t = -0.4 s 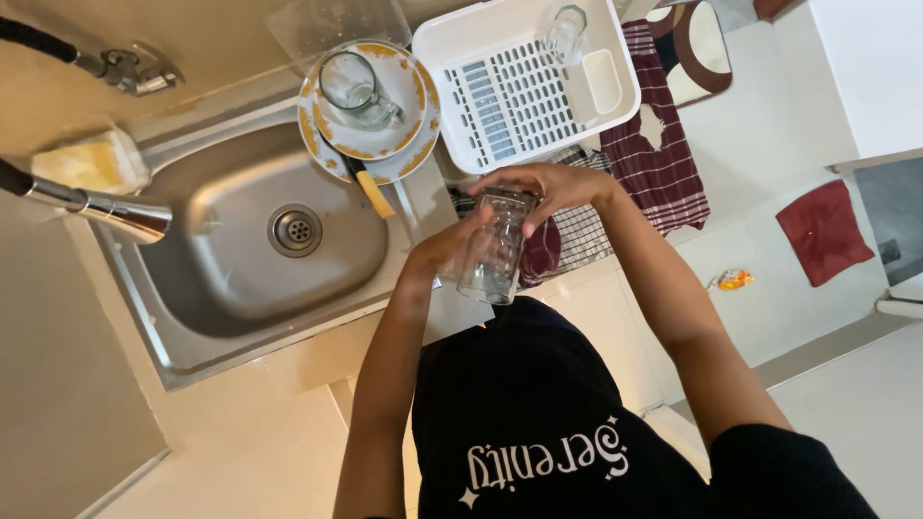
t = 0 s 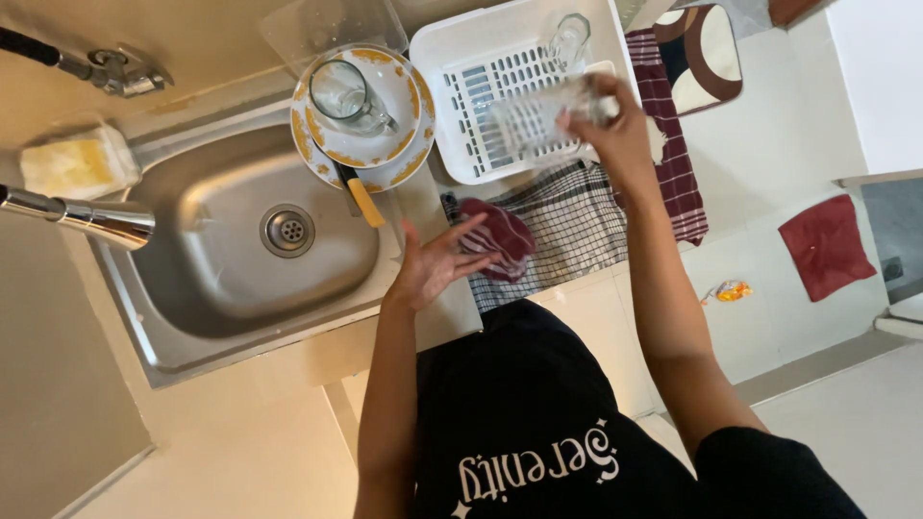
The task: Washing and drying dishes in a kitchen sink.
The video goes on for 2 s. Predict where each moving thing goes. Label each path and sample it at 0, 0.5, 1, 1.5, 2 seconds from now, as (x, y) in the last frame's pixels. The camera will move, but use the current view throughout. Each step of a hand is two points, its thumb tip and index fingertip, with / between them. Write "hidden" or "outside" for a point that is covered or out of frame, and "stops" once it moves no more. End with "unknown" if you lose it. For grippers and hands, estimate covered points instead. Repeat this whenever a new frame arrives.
clear glass mug: (548, 118) (541, 58) (539, 56) (527, 70) (527, 70)
bunched maroon plaid dish towel: (498, 238) (444, 245) (457, 261) (428, 237) (482, 226)
left hand: (401, 224)/(488, 220) (444, 253)/(407, 228) (450, 268)/(424, 246) (416, 230)/(390, 214) (318, 105)/(368, 91)
right hand: (560, 125)/(584, 83) (516, 68)/(560, 40) (512, 66)/(558, 39) (448, 240)/(435, 209) (507, 225)/(495, 213)

